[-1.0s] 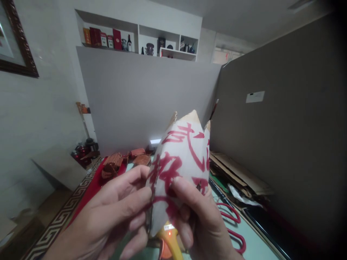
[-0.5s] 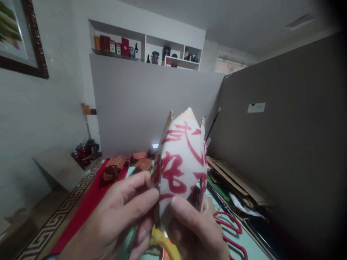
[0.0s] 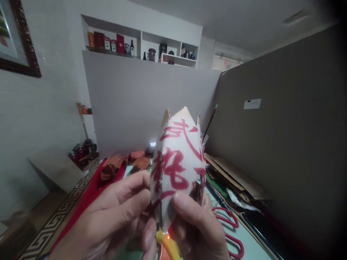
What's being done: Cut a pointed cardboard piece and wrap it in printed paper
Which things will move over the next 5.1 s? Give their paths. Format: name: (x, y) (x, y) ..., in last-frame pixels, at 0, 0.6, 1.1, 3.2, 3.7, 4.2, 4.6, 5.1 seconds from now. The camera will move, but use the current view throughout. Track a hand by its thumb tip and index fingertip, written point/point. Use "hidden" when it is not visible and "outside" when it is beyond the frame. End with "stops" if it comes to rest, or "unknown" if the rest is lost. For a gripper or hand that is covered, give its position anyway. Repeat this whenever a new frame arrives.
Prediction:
pointed cardboard piece with red-lettered white paper: (178, 165) (177, 161) (176, 160) (160, 169) (165, 169) (167, 168) (162, 167) (165, 162)
left hand: (159, 193)/(165, 189) (166, 198)/(155, 217) (164, 205)/(148, 215) unknown
right hand: (174, 197)/(180, 227) (165, 200)/(159, 195) (159, 194)/(159, 223) (172, 183)/(182, 227) (184, 187)/(195, 237) (182, 184)/(192, 236) (174, 185)/(185, 239) (165, 192)/(176, 249)

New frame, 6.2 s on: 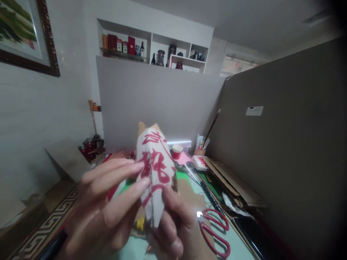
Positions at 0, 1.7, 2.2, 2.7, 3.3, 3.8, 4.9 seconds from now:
pointed cardboard piece with red-lettered white paper: (156, 172) (165, 246) (173, 253) outside outside outside outside
left hand: (134, 196)/(149, 180) outside outside/(165, 258) (160, 251)/(174, 234) (162, 222)/(164, 225) (152, 232)/(156, 243) (153, 243)/(164, 255)

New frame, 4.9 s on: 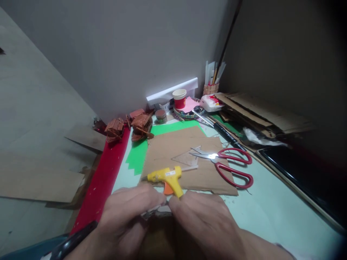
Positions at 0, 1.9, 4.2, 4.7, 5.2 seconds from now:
pointed cardboard piece with red-lettered white paper: (160, 227) hidden hidden (206, 251) (199, 253)

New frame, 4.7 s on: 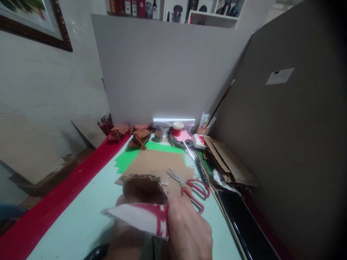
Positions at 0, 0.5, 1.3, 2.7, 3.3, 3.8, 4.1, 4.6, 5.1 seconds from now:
pointed cardboard piece with red-lettered white paper: (144, 208) (140, 193) (165, 243) (183, 231) outside outside outside outside outside
right hand: (166, 206)/(159, 196) (159, 210)/(160, 183) (168, 233)/(171, 192) (182, 224)/(179, 212) (181, 235)/outside (178, 222)/(184, 259) (179, 216)/(183, 246) (182, 196)/(183, 216) (175, 258)/(187, 227)

